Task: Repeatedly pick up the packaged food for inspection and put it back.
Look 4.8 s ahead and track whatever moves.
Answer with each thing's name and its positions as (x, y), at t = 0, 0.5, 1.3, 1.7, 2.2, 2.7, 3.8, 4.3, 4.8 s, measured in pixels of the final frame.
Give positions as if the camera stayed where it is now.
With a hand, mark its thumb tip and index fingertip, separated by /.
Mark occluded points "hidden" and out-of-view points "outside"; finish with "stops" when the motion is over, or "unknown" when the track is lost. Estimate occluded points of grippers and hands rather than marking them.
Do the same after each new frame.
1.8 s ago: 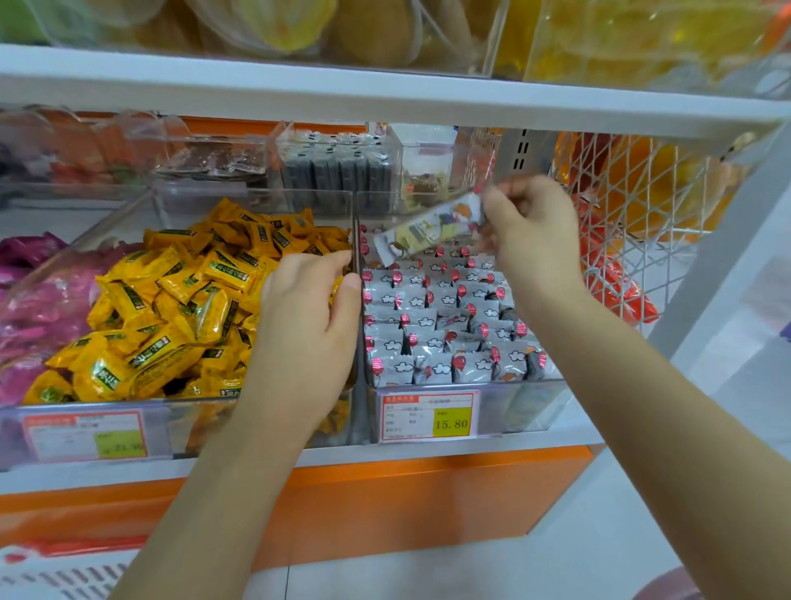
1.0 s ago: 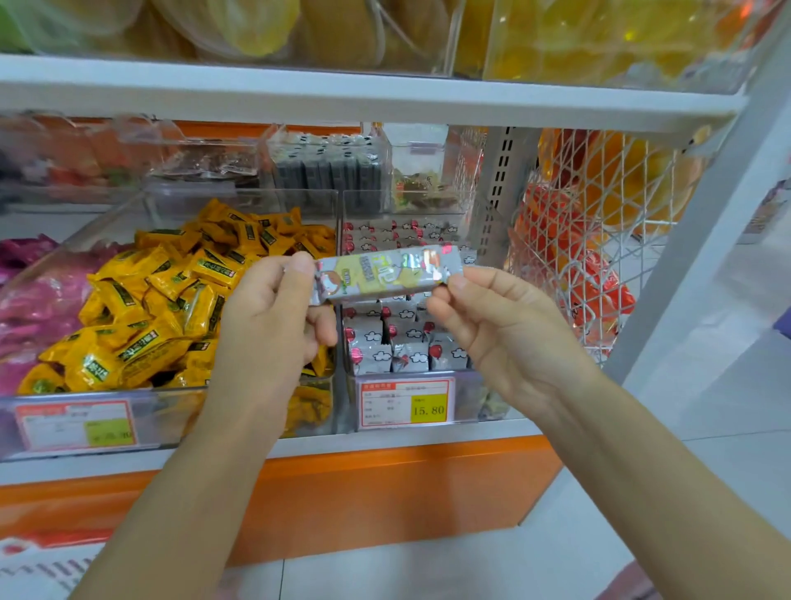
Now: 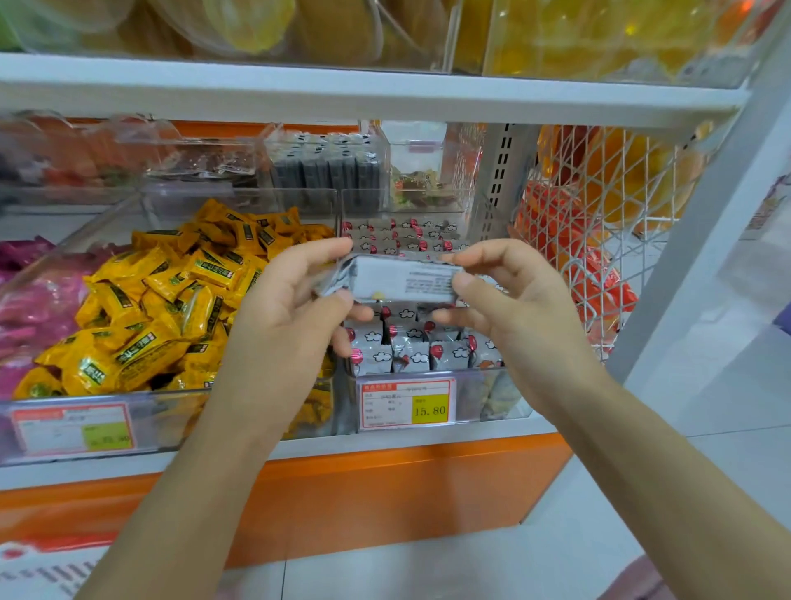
silver cartoon snack bar: (395, 280) (392, 299) (404, 296) (399, 263) (381, 224) (377, 231) hidden hidden hidden
silver cartoon snack bar: hidden hidden hidden hidden hidden hidden (364, 223) (405, 258) (382, 268)
left hand: (342, 289)/(357, 235) (372, 298)/(370, 261) (403, 297)/(384, 256) (377, 263)/(351, 219) (365, 289)/(336, 237) (365, 291)/(336, 236) (363, 283)/(335, 232) (339, 269)/(334, 243) (294, 250)/(328, 263)
right hand: (452, 278)/(454, 267) (433, 280)/(439, 283) (444, 265)/(442, 285) (429, 266)/(436, 247) (373, 208)/(384, 205) (362, 219)/(380, 190) (356, 193)/(363, 206) (460, 237)/(458, 249) (441, 285)/(442, 272)

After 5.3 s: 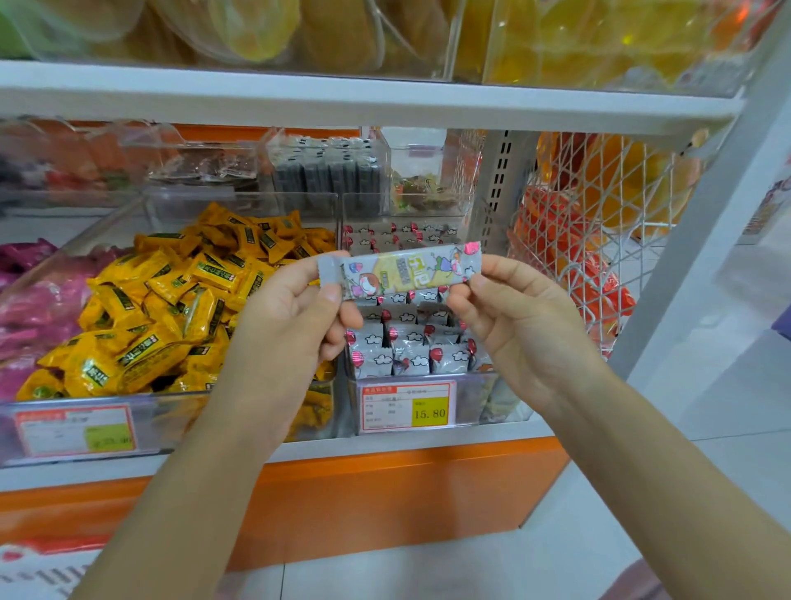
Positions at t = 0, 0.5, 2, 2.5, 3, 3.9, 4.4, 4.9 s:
silver cartoon snack bar: (402, 271) (388, 279) (390, 274) (482, 250) (489, 222) (372, 224) hidden hidden
left hand: (331, 284)/(358, 256) (333, 269)/(353, 249) (375, 283)/(369, 265) (411, 295)/(383, 250) (441, 259)/(389, 229) (436, 280)/(390, 254) (377, 283)/(337, 229) (378, 282)/(335, 230)
right hand: (468, 278)/(469, 264) (449, 286)/(443, 276) (424, 302)/(429, 245) (493, 240)/(500, 238) (502, 205)/(505, 212) (362, 221)/(366, 197) (364, 243)/(367, 253) (352, 223)/(355, 227)

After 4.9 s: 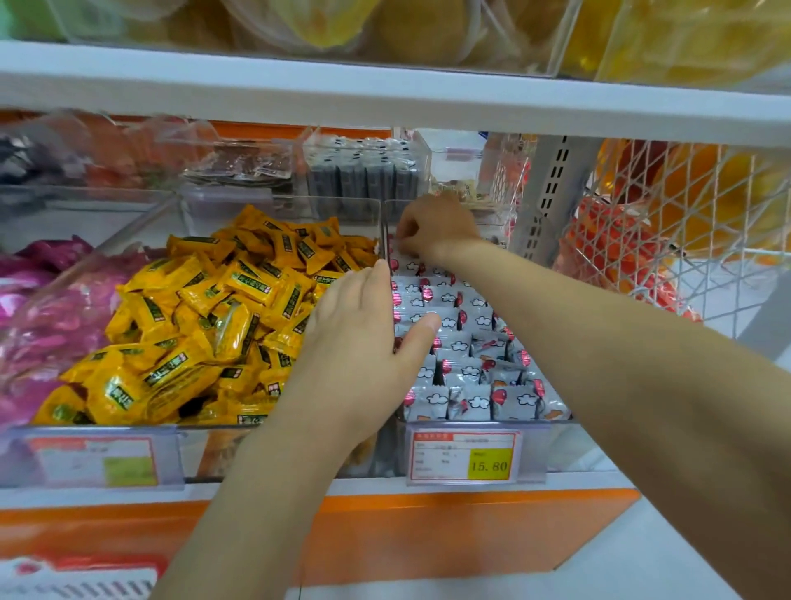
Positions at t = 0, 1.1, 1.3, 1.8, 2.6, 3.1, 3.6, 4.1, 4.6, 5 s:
silver cartoon snack bar: hidden (459, 301) (457, 300) (481, 315) (474, 340) (478, 354) (477, 309) (474, 219) (409, 236) hidden
left hand: (434, 307)/(384, 244) (344, 271)/(385, 326) (345, 272)/(393, 320) (413, 345)/(439, 317) (426, 330)/(438, 290) (429, 313)/(424, 351) (465, 320)/(439, 261) (423, 295)/(390, 238) stops
right hand: (395, 232)/(397, 236) (532, 322)/(532, 310) (533, 321)/(531, 303) (573, 291)/(546, 292) (529, 320)/(523, 307) (524, 317)/(517, 336) (549, 301)/(534, 287) (499, 211)/(501, 205) (395, 233)/(403, 226) (407, 209)/(402, 214)

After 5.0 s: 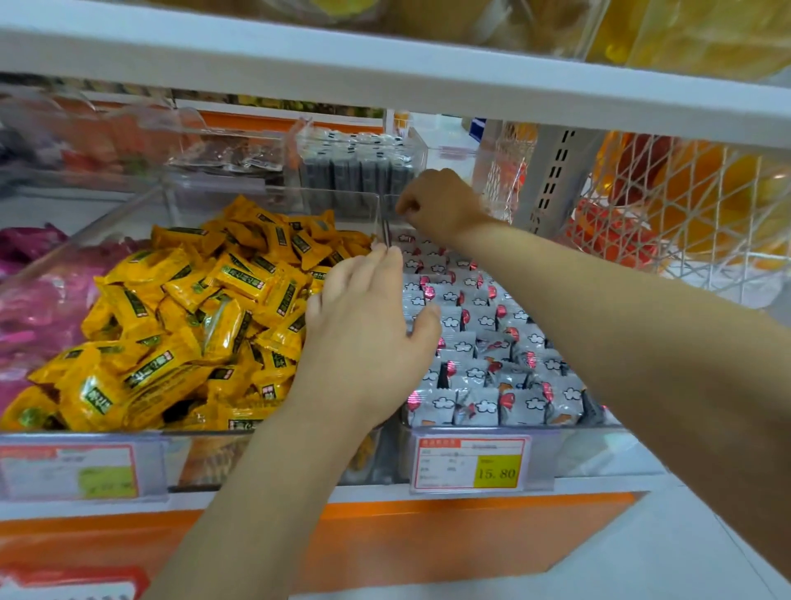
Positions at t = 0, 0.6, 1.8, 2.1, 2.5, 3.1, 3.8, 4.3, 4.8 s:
silver cartoon snack bar: hidden (455, 188) (485, 287) (492, 302) (507, 328) (509, 314) (613, 237) (585, 245) (451, 193)
left hand: (431, 293)/(398, 231) (428, 288)/(395, 234) (402, 270)/(426, 254) (430, 297)/(460, 249) (477, 314)/(489, 292) (502, 331)/(491, 270) (486, 251)/(447, 252) (467, 236)/(421, 223) (478, 259)/(422, 241)
right hand: (407, 204)/(400, 209) (496, 149)/(492, 160) (545, 305)/(557, 298) (551, 284)/(542, 288) (547, 283)/(554, 309) (555, 277)/(544, 304) (609, 224)/(628, 234) (596, 231)/(598, 233) (457, 182)/(465, 168)

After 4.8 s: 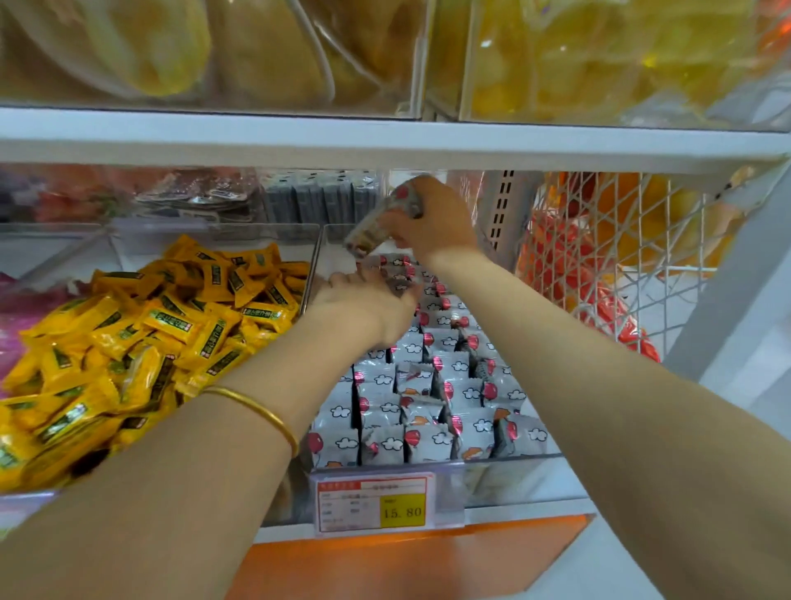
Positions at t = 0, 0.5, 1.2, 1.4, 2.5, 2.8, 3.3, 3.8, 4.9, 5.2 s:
silver cartoon snack bar: (382, 445) (382, 445) (382, 445) (377, 447) (364, 372) (397, 364) (399, 364) (385, 396) (390, 384) (415, 386)
left hand: (413, 285)/(364, 269) (364, 314)/(331, 259) (330, 400)/(334, 334) (334, 404)/(339, 339) (254, 335)/(304, 369) (286, 342)/(341, 369) (311, 372)/(353, 326) (331, 371)/(349, 327) (372, 392)/(368, 326) (368, 391)/(340, 327)
right hand: (386, 211)/(396, 196) (338, 254)/(348, 261) (373, 416)/(369, 408) (360, 431)/(365, 417) (458, 371)/(447, 343) (485, 327)/(483, 358) (479, 361)/(484, 347) (439, 370)/(436, 343) (445, 362)/(437, 330) (455, 353)/(461, 333)

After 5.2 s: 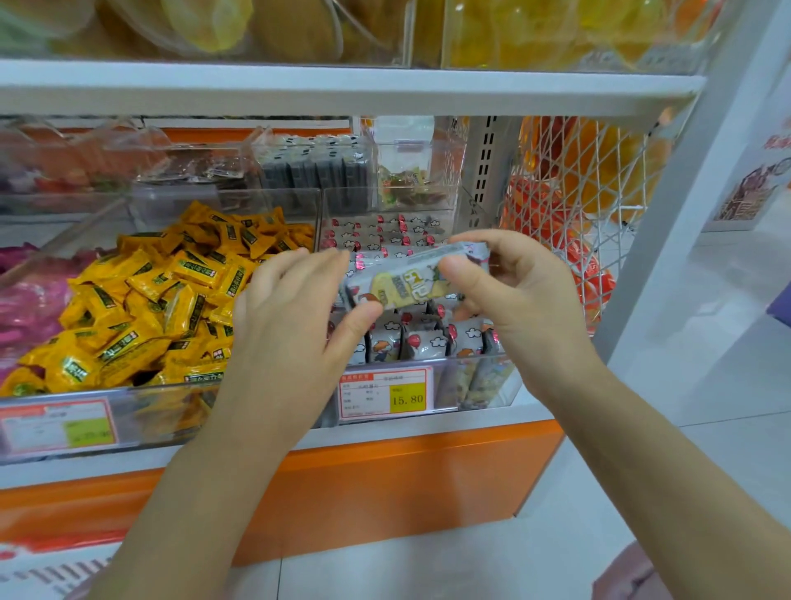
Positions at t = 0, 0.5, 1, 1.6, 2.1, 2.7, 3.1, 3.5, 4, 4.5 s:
silver cartoon snack bar: (414, 277) (408, 308) (381, 349) stops
silver cartoon snack bar: (384, 344) hidden hidden (389, 288) (387, 259) (380, 250) (400, 257) (390, 274) (408, 298) (406, 266)
left hand: (377, 291)/(350, 252) (356, 330)/(360, 296) (345, 319)/(359, 292) (332, 296)/(347, 266) (320, 256)/(327, 285) (307, 253)/(321, 252) (344, 276)/(360, 234) (352, 261)/(354, 227) (369, 286)/(369, 298) (338, 244)/(352, 243)
right hand: (444, 258)/(448, 241) (400, 296)/(425, 265) (386, 322)/(372, 338) (406, 241)/(402, 253) (449, 246)/(453, 256) (440, 273)/(439, 252) (475, 232)/(464, 254) (429, 274)/(426, 242) (434, 259)/(433, 270) (435, 265)/(433, 222)

